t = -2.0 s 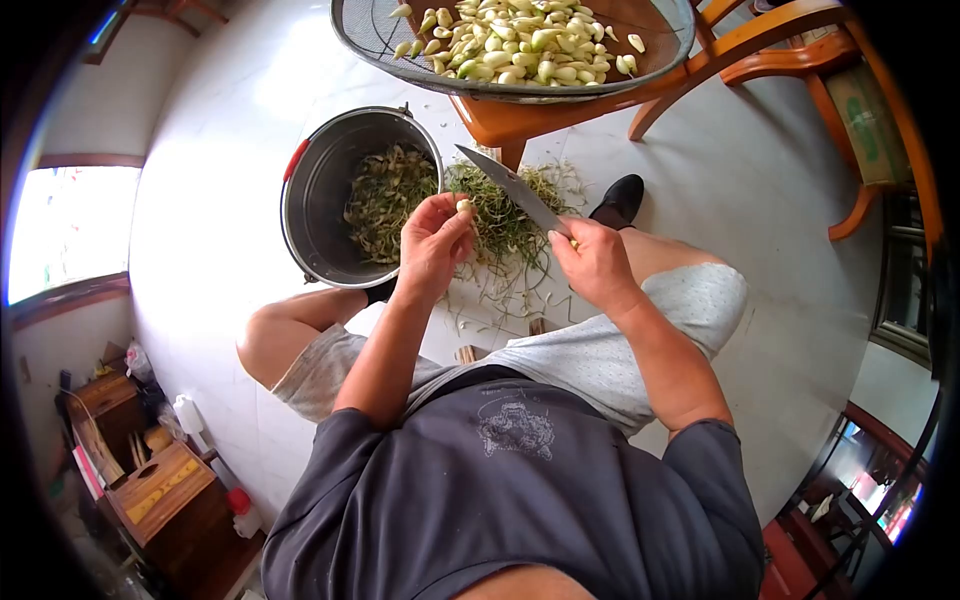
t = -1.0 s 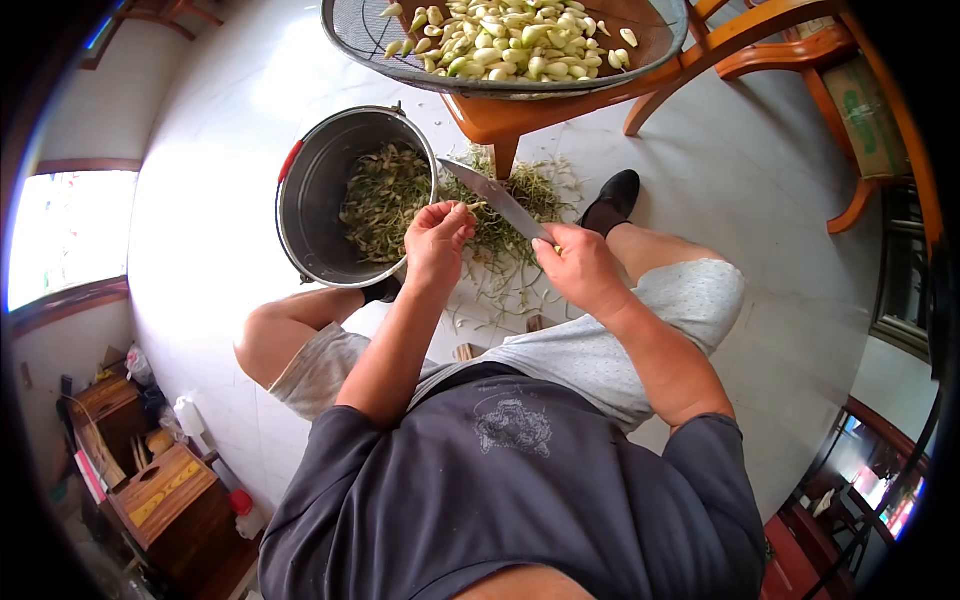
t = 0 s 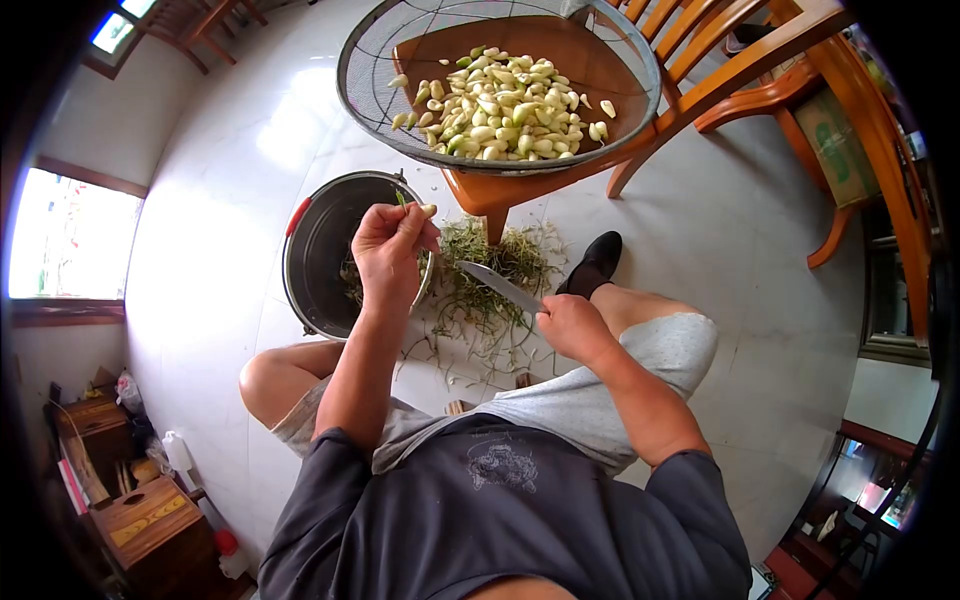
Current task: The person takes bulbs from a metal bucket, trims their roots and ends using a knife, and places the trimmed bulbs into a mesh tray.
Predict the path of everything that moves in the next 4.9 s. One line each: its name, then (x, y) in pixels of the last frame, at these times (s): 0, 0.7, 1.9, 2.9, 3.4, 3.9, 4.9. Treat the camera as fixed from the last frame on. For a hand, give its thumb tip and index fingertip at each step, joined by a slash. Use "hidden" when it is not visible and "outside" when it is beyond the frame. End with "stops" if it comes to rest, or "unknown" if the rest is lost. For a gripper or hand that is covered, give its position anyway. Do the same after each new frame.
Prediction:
large steel kitchen knife: (513, 291) (521, 282) (504, 276) (500, 284) (490, 282) (483, 273) (473, 290)
small pale bulb: hidden hidden hidden (374, 258) (382, 258) (384, 256) (459, 272)
left hand: (416, 211)/(413, 211) (442, 117)/(445, 123) (383, 258)/(379, 245) (366, 253)/(365, 256) (378, 258)/(379, 254) (375, 258)/(380, 259) (447, 276)/(459, 270)
right hand: (539, 314)/(546, 314) (551, 308)/(556, 311) (533, 300)/(539, 297) (532, 309)/(539, 305) (524, 308)/(532, 304) (516, 302)/(513, 290) (521, 313)/(509, 288)

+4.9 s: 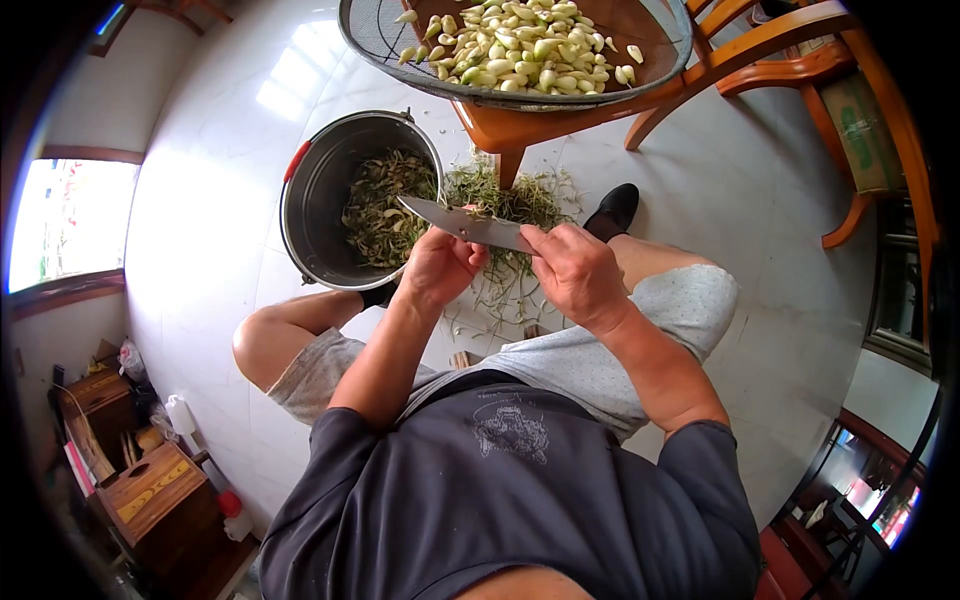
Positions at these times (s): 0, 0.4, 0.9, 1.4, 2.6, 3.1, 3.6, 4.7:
large steel kitchen knife: (487, 231) (482, 234) (536, 205) (532, 197) (553, 189) (517, 196) (476, 215) (532, 202)
small pale bulb: (471, 211) (474, 216) (470, 219) (457, 145) hidden hidden hidden hidden
small pale bulb: hidden hidden hidden hidden hidden hidden (394, 198) (473, 212)
left hand: (458, 216)/(471, 210) (466, 224)/(466, 219) (463, 218)/(471, 215) (438, 135)/(442, 140) (433, 215)/(429, 216) (387, 215)/(387, 211) (386, 205)/(391, 210) (462, 210)/(466, 204)
right hand: (540, 258)/(528, 229) (543, 260)/(526, 228) (566, 239)/(566, 233) (564, 238)/(561, 229) (574, 228)/(579, 227) (543, 227)/(544, 220) (521, 243)/(515, 228) (563, 246)/(564, 238)

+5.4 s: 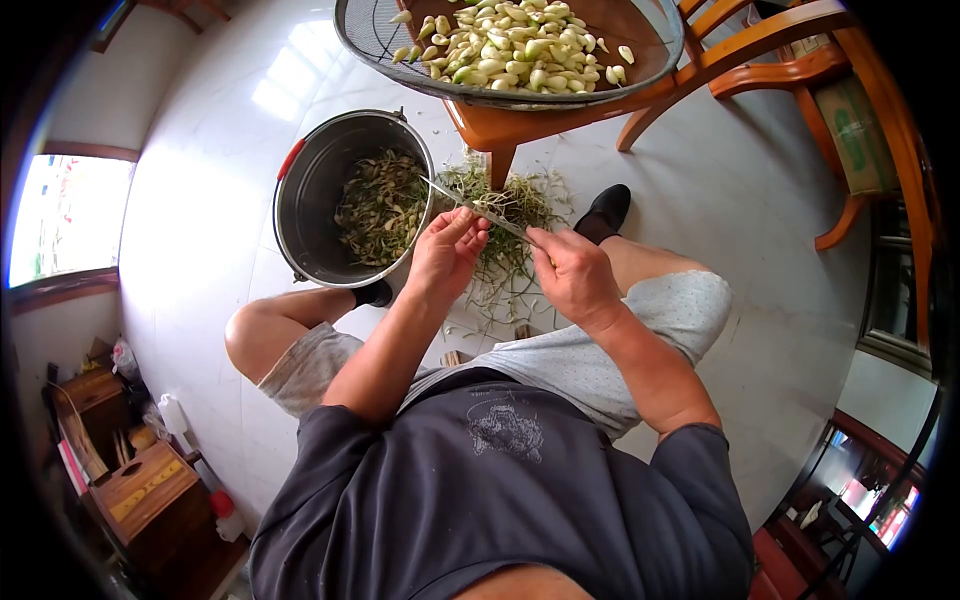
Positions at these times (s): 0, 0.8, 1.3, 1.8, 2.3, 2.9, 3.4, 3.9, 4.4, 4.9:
large steel kitchen knife: (492, 217) (499, 218) (519, 219) (514, 224) (500, 223) (451, 223) (491, 225) (514, 197) (488, 214) (486, 227)
small pale bulb: hidden hidden hidden hidden (385, 223) (415, 221) (459, 227) (440, 204) (468, 211) (463, 197)
left hand: (463, 209)/(464, 212) (465, 211)/(465, 214) (443, 65)/(464, 70) (386, 221)/(380, 224) (385, 231)/(377, 228) (413, 224)/(414, 221) (458, 228)/(460, 225) (440, 212)/(439, 208) (465, 213)/(461, 212) (468, 218)/(469, 213)
right hand: (539, 253)/(533, 234) (543, 254)/(539, 243) (549, 248)/(556, 249) (544, 252)/(554, 256) (535, 252)/(541, 252) (507, 252)/(499, 235) (541, 257)/(540, 249) (543, 243)/(546, 237) (538, 248)/(533, 233) (538, 253)/(530, 234)

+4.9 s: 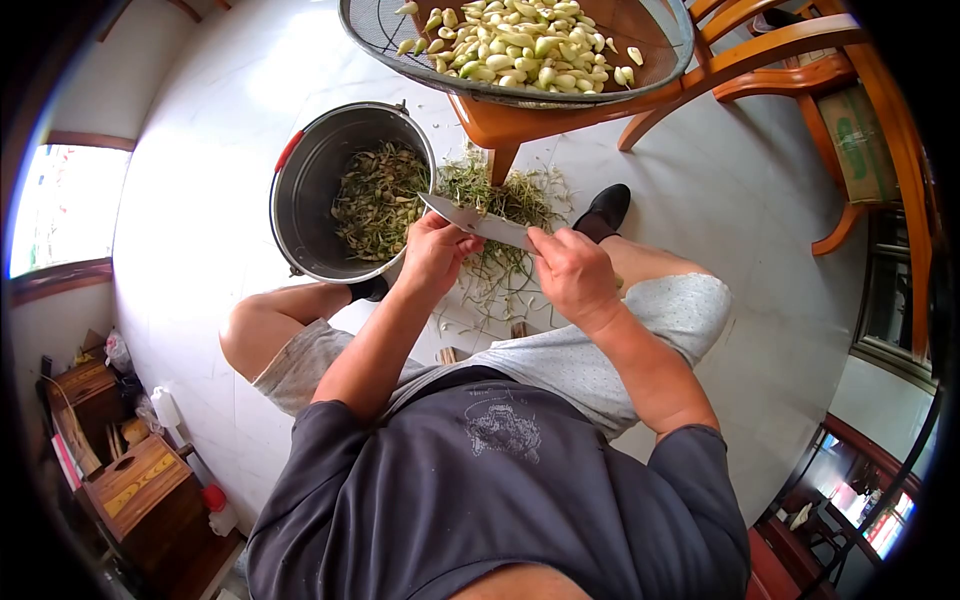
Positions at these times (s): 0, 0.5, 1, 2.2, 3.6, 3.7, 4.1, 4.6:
large steel kitchen knife: (489, 226) (530, 207) (526, 218) (484, 212) (531, 212) (524, 209) (521, 195) (491, 214)
small pale bulb: hidden hidden hidden (364, 175) (460, 209) (455, 206) (445, 202) (467, 208)
left hand: (471, 216)/(472, 211) (460, 183)/(460, 182) (397, 100)/(397, 107) (366, 176)/(365, 175) (460, 214)/(464, 205) (456, 208)/(462, 198) (443, 201)/(442, 198) (463, 207)/(463, 208)
right hand: (541, 254)/(534, 235) (565, 243)/(566, 242) (559, 250)/(565, 253) (526, 248)/(522, 236) (567, 249)/(565, 244) (559, 247)/(557, 241) (553, 242)/(553, 228) (541, 253)/(537, 235)

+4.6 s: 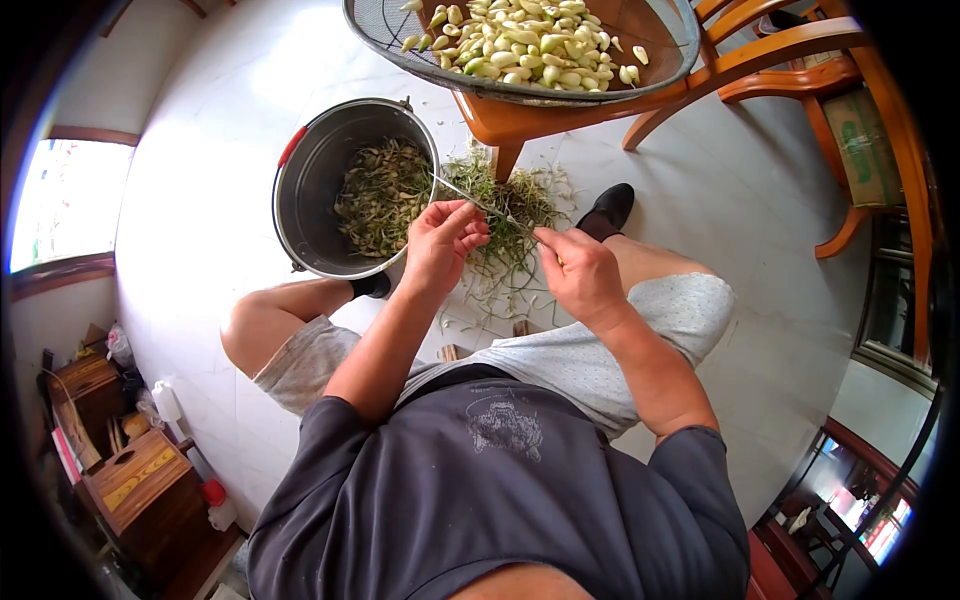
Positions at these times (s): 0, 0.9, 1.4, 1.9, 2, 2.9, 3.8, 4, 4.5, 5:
large steel kitchen knife: (495, 211) (526, 226) (536, 218) (511, 218) (510, 220) (469, 214) (514, 201) (514, 199) (506, 216) (502, 215)
small pale bulb: hidden hidden hidden hidden hidden (435, 210) (455, 208) (459, 204) (475, 207) (474, 205)
left hand: (466, 204)/(466, 205) (485, 41)/(487, 54) (485, 242)/(488, 240) (394, 195)/(397, 190) (398, 201)/(404, 190) (441, 216)/(436, 220) (448, 202)/(450, 203) (446, 201)/(451, 199) (464, 209)/(467, 203) (462, 209)/(466, 203)
right hand: (545, 252)/(540, 233) (562, 257)/(566, 259) (567, 250)/(574, 254) (548, 248)/(555, 250) (546, 248)/(553, 250) (524, 245)/(519, 229) (550, 242)/(551, 237) (549, 242)/(548, 231) (540, 250)/(538, 237) (542, 250)/(537, 233)

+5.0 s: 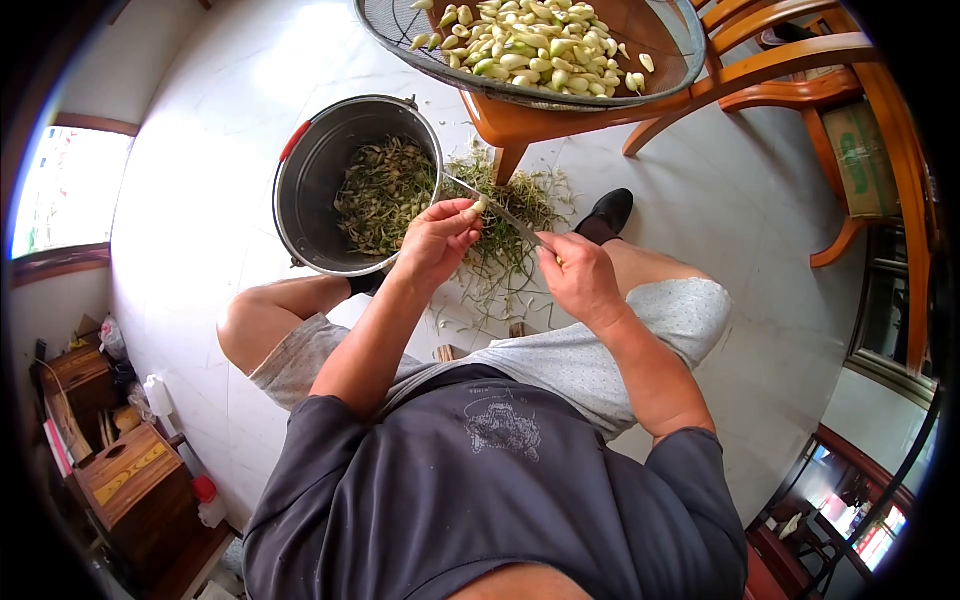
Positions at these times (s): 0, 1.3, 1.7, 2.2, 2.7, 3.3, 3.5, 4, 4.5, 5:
large steel kitchen knife: (507, 216) (528, 222) (507, 225) (500, 221) (494, 207) (494, 224) (493, 223) (494, 223) (532, 206) (523, 193)
small pale green bulb: hidden hidden hidden (377, 161) (423, 183) hidden hidden hidden (468, 205) (450, 191)
left hand: (467, 208)/(470, 203) (367, 158)/(365, 165) (389, 178)/(390, 168) (382, 165)/(381, 163) (425, 189)/(426, 184) (464, 213)/(475, 218) (465, 215)/(476, 222) (469, 217)/(477, 221) (461, 211)/(476, 198) (447, 196)/(443, 189)
right hand: (545, 252)/(540, 235) (560, 254)/(570, 258) (539, 251)/(551, 255) (536, 250)/(539, 247) (537, 244)/(533, 229) (547, 256)/(540, 231) (547, 255)/(540, 230) (546, 257)/(539, 231) (565, 243)/(564, 237) (554, 240)/(554, 230)

